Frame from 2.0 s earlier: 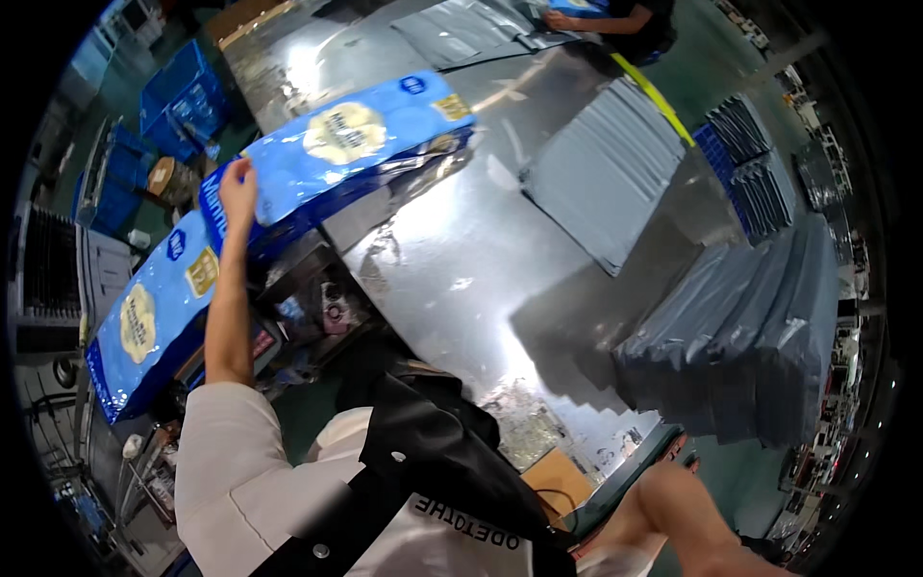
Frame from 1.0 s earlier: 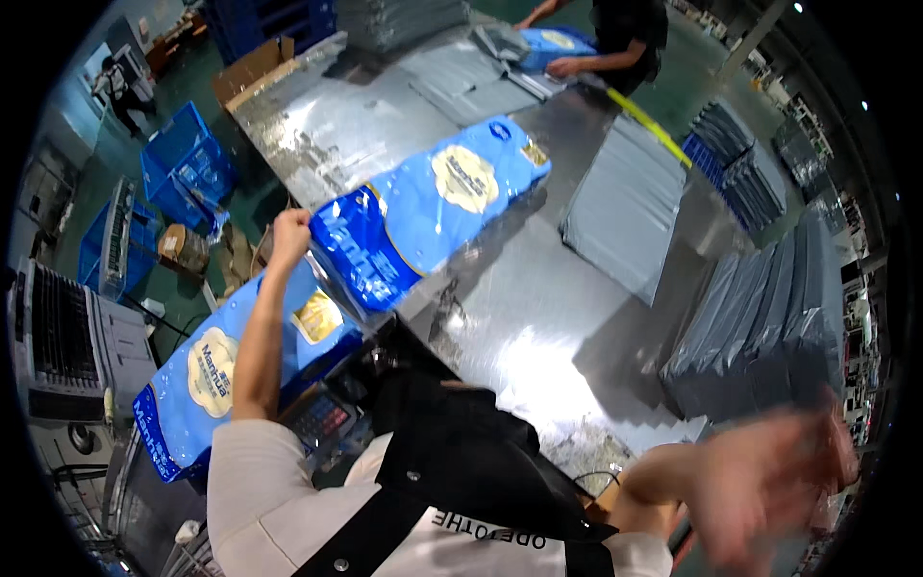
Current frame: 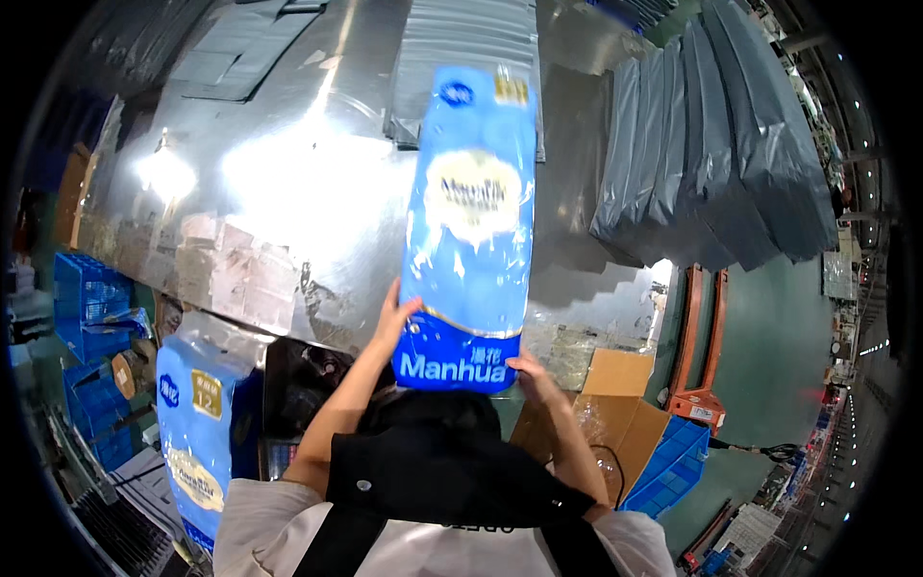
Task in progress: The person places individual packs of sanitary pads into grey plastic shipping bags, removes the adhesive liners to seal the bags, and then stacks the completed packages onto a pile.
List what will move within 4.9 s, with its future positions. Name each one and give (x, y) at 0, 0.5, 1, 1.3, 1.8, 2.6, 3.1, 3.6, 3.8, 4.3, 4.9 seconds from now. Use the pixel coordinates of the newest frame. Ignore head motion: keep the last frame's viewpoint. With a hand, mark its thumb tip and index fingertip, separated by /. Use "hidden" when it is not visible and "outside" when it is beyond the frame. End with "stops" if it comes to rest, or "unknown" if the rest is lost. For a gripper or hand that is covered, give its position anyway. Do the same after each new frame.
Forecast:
blue Manhua pack: (467, 231) (502, 219) (482, 200) (478, 181) (478, 181) hidden hidden hidden hidden hidden hidden
grey plastic shipping bag: (418, 87) (418, 87) (471, 69) (479, 45) (475, 47) (472, 167) (470, 210) (454, 211) (455, 240) (443, 256) (442, 259)
clear adhesive liner strip: hidden hidden hidden hidden hidden hidden hidden hidden (417, 347) (409, 344) (537, 396)
left hand: (411, 304)/(403, 287) (427, 167)/(426, 162) (449, 94)/(446, 94) (452, 88)/(455, 84) (408, 137)/(401, 140) (435, 309)/(436, 312) (367, 335)/(361, 345) (365, 336)/(357, 343) (371, 323)/(358, 326) (354, 337)/(356, 344) (355, 342)/(358, 349)
right hand: (508, 357)/(505, 332) (519, 118)/(539, 118) (494, 113)/(500, 115) (510, 92)/(521, 74) (524, 137)/(522, 141) (443, 323)/(441, 310) (421, 341)/(432, 337) (461, 324)/(468, 327) (462, 346)/(469, 341) (408, 351)/(411, 342) (532, 409)/(533, 398)

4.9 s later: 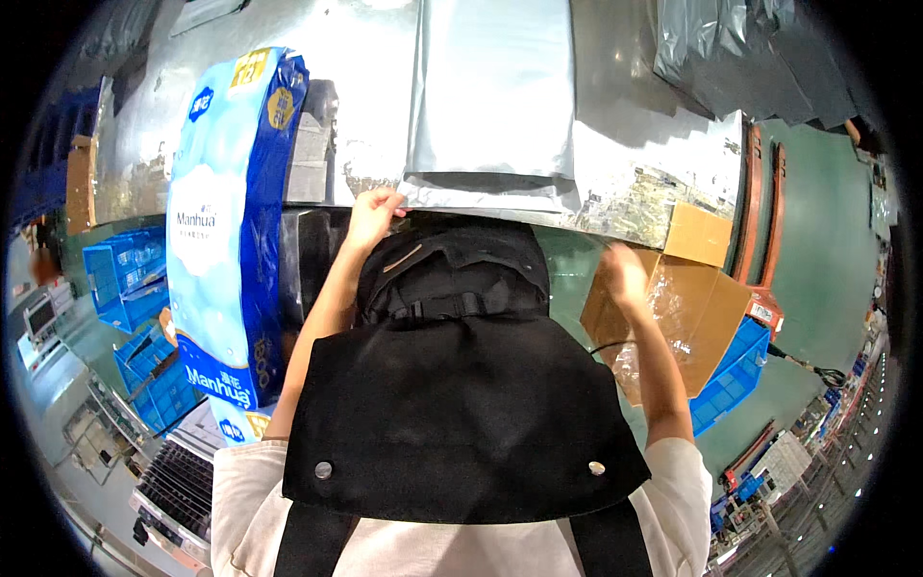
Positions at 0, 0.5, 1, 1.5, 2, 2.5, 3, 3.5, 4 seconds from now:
blue Manhua pack: (231, 224) (231, 224) (231, 224) (231, 224) (231, 224) (231, 224) (231, 224) (240, 109) (242, 116)
grey plastic shipping bag: (493, 87) (495, 80) (498, 51) (485, 8) outside hidden hidden hidden hidden
left hand: (400, 198)/(405, 206) (383, 139)/(395, 108) (380, 138)/(389, 131) (415, 59)/(427, 59) outside unknown
right hand: (609, 271)/(609, 258) (591, 148)/(571, 122) (601, 151)/(596, 144) (562, 62)/(556, 68) (718, 42)/outside unknown

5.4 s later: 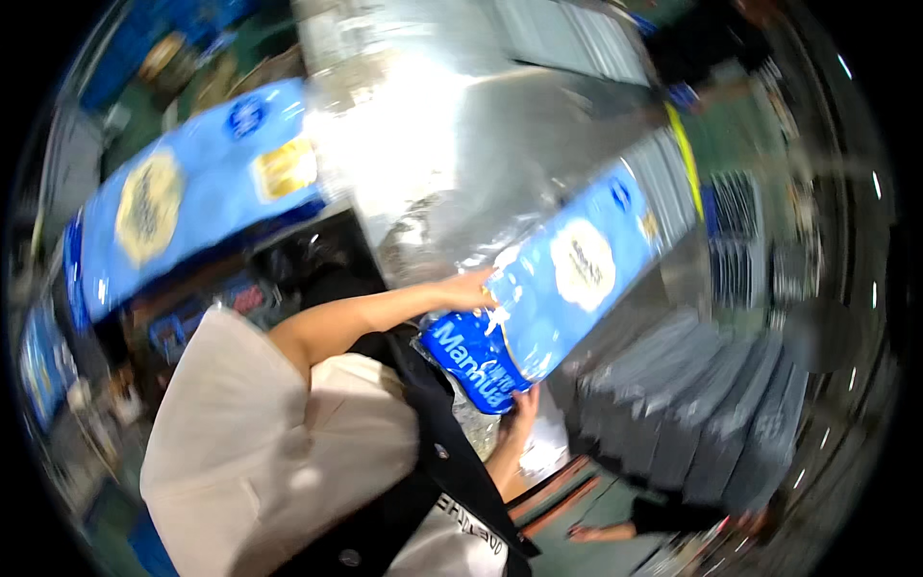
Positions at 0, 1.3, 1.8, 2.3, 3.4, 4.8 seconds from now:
blue Manhua pack: (555, 288) (551, 308) stops
tote bag with black handles: hidden (165, 393) (165, 393) (169, 395) (159, 410) (133, 400)
small shiny item: hidden hidden hidden hidden (180, 365) (187, 443)
left hand: (492, 303)/(498, 286) (259, 416)/(258, 405) (184, 426)/(179, 423) (195, 414)/(195, 411) (193, 426)/(187, 422) (216, 451)/(207, 444)
right hand: (515, 392)/(533, 373) (442, 419)/(481, 408) (197, 439)/(202, 427) (225, 459)/(227, 449) (194, 381)/(185, 368) (198, 445)/(196, 437)

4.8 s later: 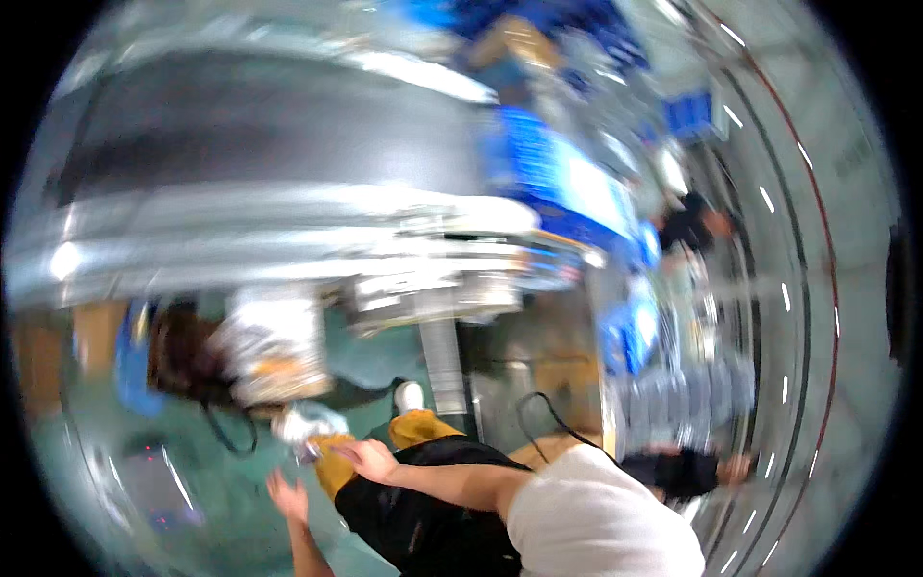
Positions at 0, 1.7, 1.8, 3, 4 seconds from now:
blue Manhua pack: (632, 329) (632, 329) (632, 329) (607, 348) (630, 339)
left hand: (293, 484)/(272, 473) (568, 346)/(565, 336) (569, 349)/(566, 339) (569, 333)/(568, 334) (603, 317)/(602, 317)
right hand: (349, 450)/(340, 440) (680, 478)/(667, 473) (680, 479)/(667, 474) (578, 396)/(575, 399) (634, 325)/(629, 334)

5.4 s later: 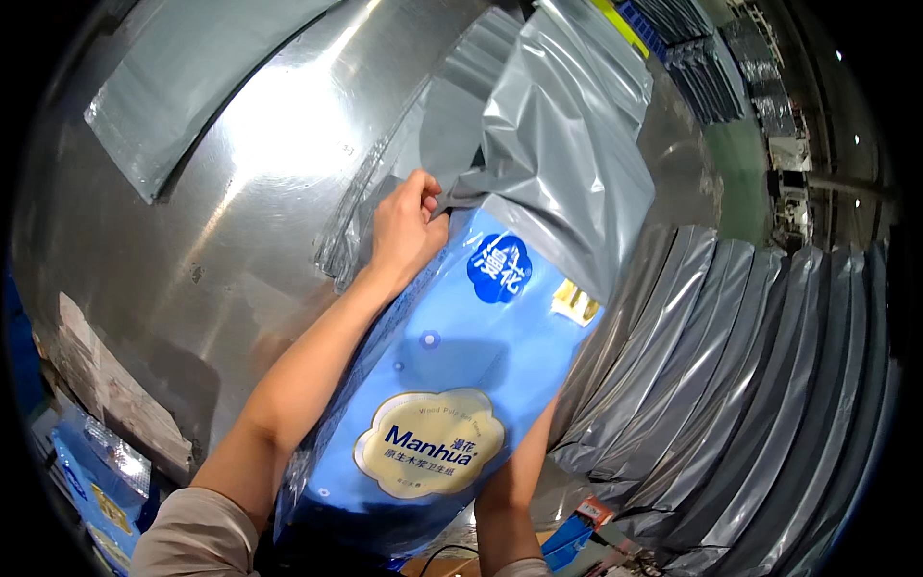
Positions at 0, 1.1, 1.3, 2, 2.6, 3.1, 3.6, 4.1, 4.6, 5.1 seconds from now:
grey plastic shipping bag: (562, 159) (444, 529) (413, 485) (425, 487) (425, 482) (416, 497) (390, 539) (382, 553) (372, 562) outside
clear adhesive liner strip: hidden hidden hidden hidden hidden (354, 503) (348, 497) (339, 498) (468, 553) hidden
left hand: (435, 212)/(432, 206) (346, 512)/(329, 504) (297, 476)/(285, 459) (298, 482)/(285, 474) (285, 469)/(275, 462) (278, 473)/(276, 475) (283, 479)/(276, 472) (271, 488)/(270, 486) (268, 501)/(274, 501) (320, 533)/(319, 507)
right hand: (597, 310)/(587, 294) (382, 512)/(388, 508) (404, 501)/(409, 501) (329, 466)/(340, 457) (334, 473)/(344, 456) (297, 496)/(301, 485) (318, 504)/(317, 500) (314, 506)/(316, 502) (445, 562)/(452, 554) (405, 535)/(391, 500)

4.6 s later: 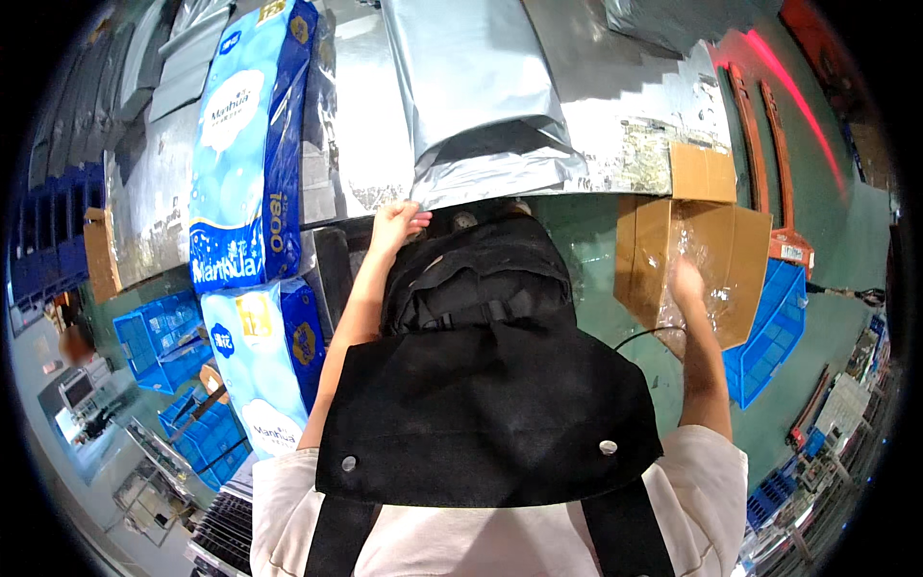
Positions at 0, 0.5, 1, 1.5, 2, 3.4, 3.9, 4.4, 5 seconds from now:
grey plastic shipping bag: (473, 79) (478, 54) (478, 49) (469, 65) (472, 65) (469, 70) outside (469, 11) (472, 69)
left hand: (416, 203)/(426, 212) (459, 164)/(457, 161) (419, 182)/(430, 188) outside/(701, 552) unknown
right hand: (664, 267)/(665, 255) (543, 132)/(530, 144) (563, 152)/(557, 162) (518, 189)/(520, 191) (517, 187)/(521, 189) (522, 190)/(526, 191) (525, 90)/(520, 53) (566, 91)/(535, 71) (581, 152)/(575, 149)

